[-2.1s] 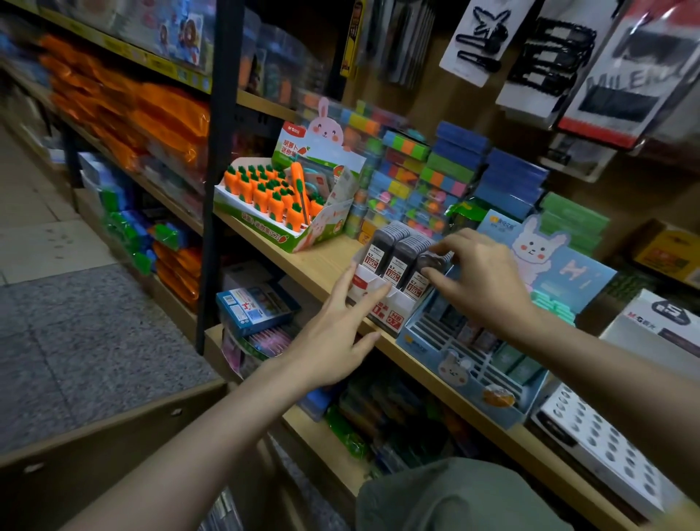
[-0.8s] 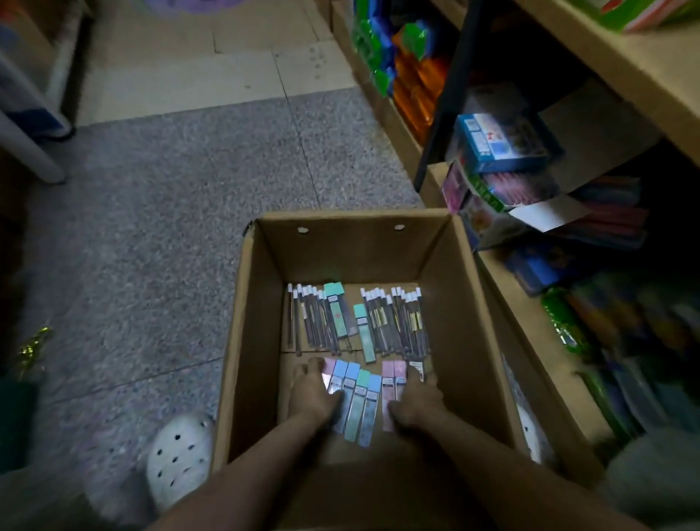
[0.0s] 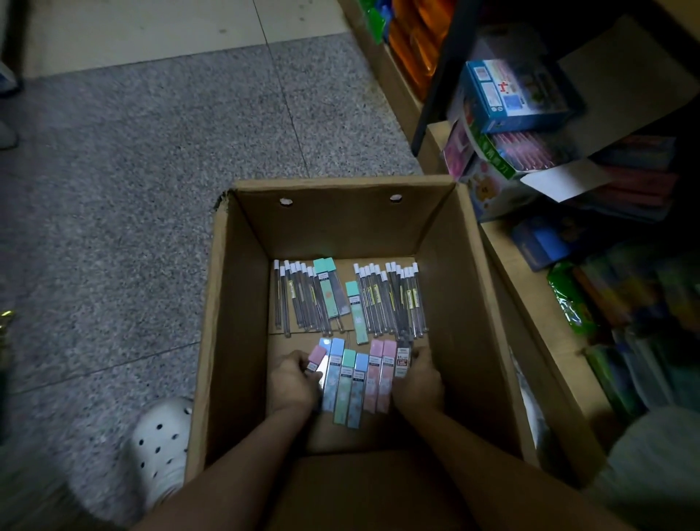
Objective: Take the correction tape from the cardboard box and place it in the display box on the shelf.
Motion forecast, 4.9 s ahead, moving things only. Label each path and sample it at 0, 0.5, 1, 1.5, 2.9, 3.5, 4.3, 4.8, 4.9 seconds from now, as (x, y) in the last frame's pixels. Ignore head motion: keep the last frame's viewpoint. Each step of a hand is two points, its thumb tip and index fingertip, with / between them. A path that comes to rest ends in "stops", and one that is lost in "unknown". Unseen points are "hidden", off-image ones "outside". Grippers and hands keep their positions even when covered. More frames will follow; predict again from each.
black-capped slim case with white label: (402, 360) (402, 348) (392, 319) (605, 191) hidden outside outside stops
pink slim case: (316, 358) (316, 354) (318, 330) (490, 218) (641, 96) (660, 108) outside outside outside
blue slim case: (325, 367) (326, 357) (331, 330) (564, 210) outside outside outside hidden hidden
left hand: (317, 374)/(316, 365) (322, 364)/(324, 355) (327, 329)/(337, 316) (568, 207)/(589, 169) outside outside outside outside outside
right hand: (403, 366)/(412, 356) (389, 364)/(386, 363) (399, 318)/(408, 311) outside unknown

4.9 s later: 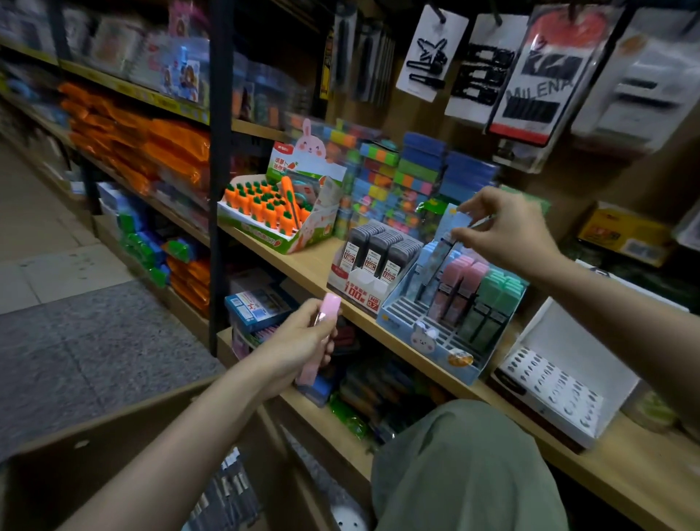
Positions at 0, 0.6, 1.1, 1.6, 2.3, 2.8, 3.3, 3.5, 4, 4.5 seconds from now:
pink slim case: (318, 338) (329, 333) (334, 334) (351, 329) (479, 286) (464, 295) (463, 300) (463, 300) hidden hidden
blue slim case: (436, 251) (429, 281) (430, 283) (438, 278) (438, 278) (438, 278) (438, 278) (438, 278) hidden hidden
left hand: (336, 313)/(345, 313) (341, 313)/(344, 317) (342, 319)/(350, 314) (357, 320)/(362, 308) (422, 367)/(429, 328) (426, 364)/(439, 326) (425, 363)/(440, 328) (422, 364)/(435, 328) outside outside
right hand: (450, 230)/(460, 212) (439, 255)/(445, 242) (444, 254)/(444, 256) (371, 298)/(372, 280) (487, 266)/(494, 252) (467, 275)/(468, 263) (462, 285)/(464, 265) (462, 283)/(464, 256) (231, 487)/(224, 465) (270, 452)/(278, 414)

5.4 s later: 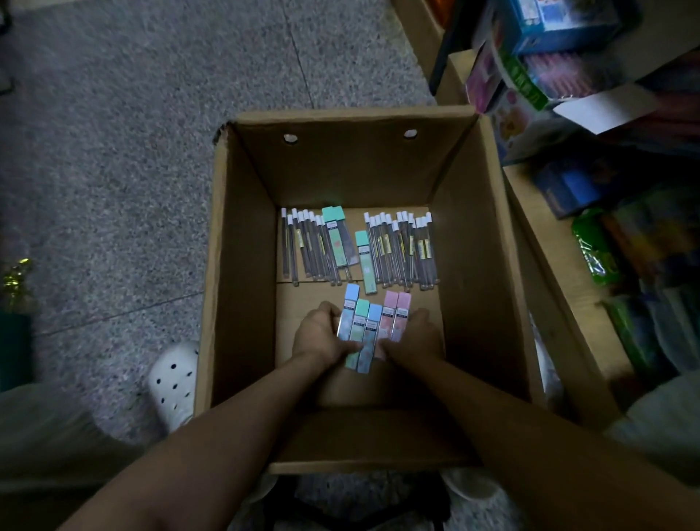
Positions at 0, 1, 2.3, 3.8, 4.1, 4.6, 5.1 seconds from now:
blue slim case: (347, 313) (342, 302) (338, 259) outside outside outside outside
pink slim case: (386, 320) (382, 317) (349, 287) outside outside outside hidden
pink slim case: (400, 319) (386, 307) (389, 286) hidden hidden hidden hidden
left hand: (361, 348)/(340, 320) (347, 314)/(353, 306) (344, 274)/(350, 261) unknown
right hand: (383, 340)/(413, 313) (379, 320)/(385, 313) (383, 266)/(392, 242) unknown

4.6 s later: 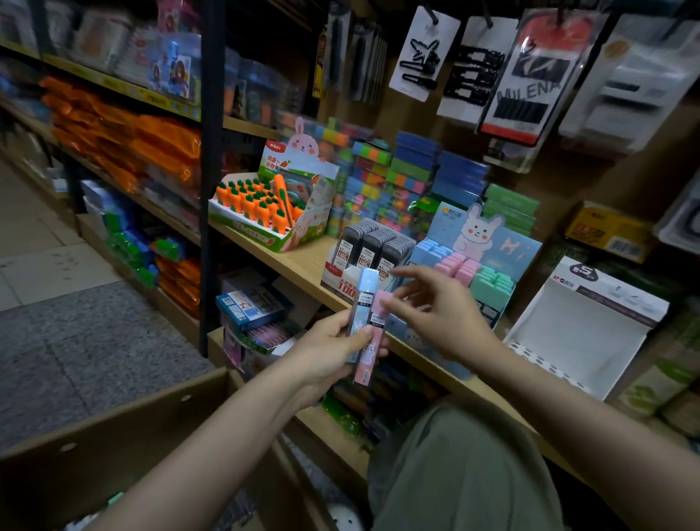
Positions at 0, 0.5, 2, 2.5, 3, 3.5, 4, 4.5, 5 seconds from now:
blue slim case: (362, 310) (343, 320) (386, 291) (416, 270) stops
pink slim case: (373, 337) (460, 291) (448, 306) stops
left hand: (371, 327)/(382, 313) (345, 318)/(357, 324) (373, 322)/(372, 305) (410, 309)/(380, 299) (404, 309)/(378, 300) (405, 310)/(377, 300) (404, 310)/(377, 301) (403, 311)/(376, 301) (395, 321)/(379, 301)
right hand: (382, 300)/(385, 273) (470, 270)/(478, 262) (389, 270)/(394, 256) (418, 243)/(425, 237) (427, 252)/(434, 247) (410, 255)/(418, 231) (438, 261)/(439, 243) (412, 269)/(416, 245) (441, 291)/(441, 259)

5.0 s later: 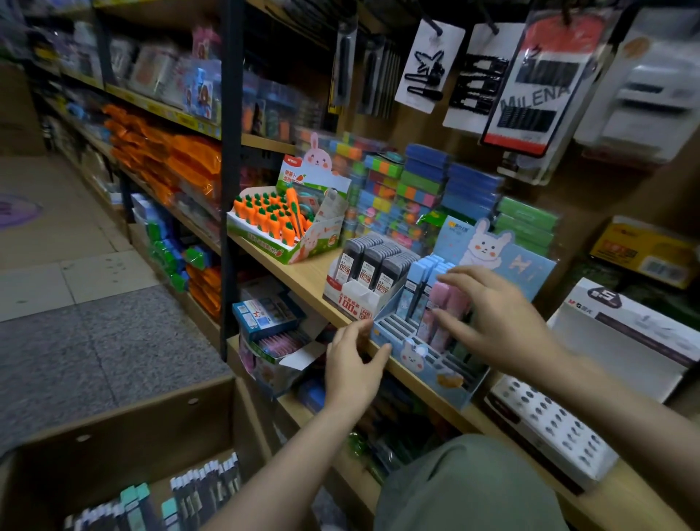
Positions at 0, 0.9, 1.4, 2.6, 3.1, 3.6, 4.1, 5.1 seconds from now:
mint green slim case: hidden outside outside outside outside (214, 380) (341, 361) (324, 338)
blue slim case: hidden outside outside outside outside (263, 390) (432, 316) (419, 292)
mint green slim case: (133, 507) (133, 507) (133, 507) outside outside (227, 382) (364, 351) (341, 327)
left hand: (390, 340)/(375, 318) outside outside outside outside (238, 385)/(243, 377) (367, 353)/(375, 352) (348, 330)/(357, 325)
right hand: (433, 311)/(438, 276) outside outside outside/(196, 522) (193, 516)/outside (255, 362)/(262, 349) (432, 292)/(459, 274) (423, 262)/(435, 260)

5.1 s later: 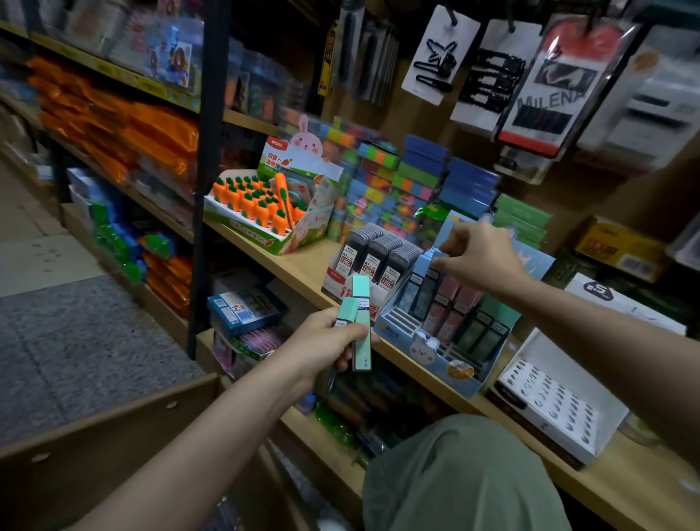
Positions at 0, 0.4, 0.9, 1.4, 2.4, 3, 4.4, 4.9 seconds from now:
mint green slim case: (339, 334) (337, 341) (341, 340) (341, 339) (356, 345) (357, 368) (448, 290) (490, 302)
mint green slim case: (361, 323) (360, 330) (362, 332) (361, 334) (378, 341) (521, 327) (505, 329) (511, 329)
left hand: (364, 325)/(371, 320) (363, 331)/(366, 322) (365, 335)/(369, 324) (366, 336)/(367, 323) (382, 344)/(387, 333) (368, 340)/(384, 334) (457, 279)/(468, 282) (505, 299)/(489, 269)
right hand: (435, 257)/(447, 254) (439, 256)/(446, 256) (434, 258)/(442, 269) (492, 250)/(469, 265) (468, 283)/(465, 266) (537, 308)/(545, 289) (511, 314)/(516, 291) (517, 317)/(526, 294)

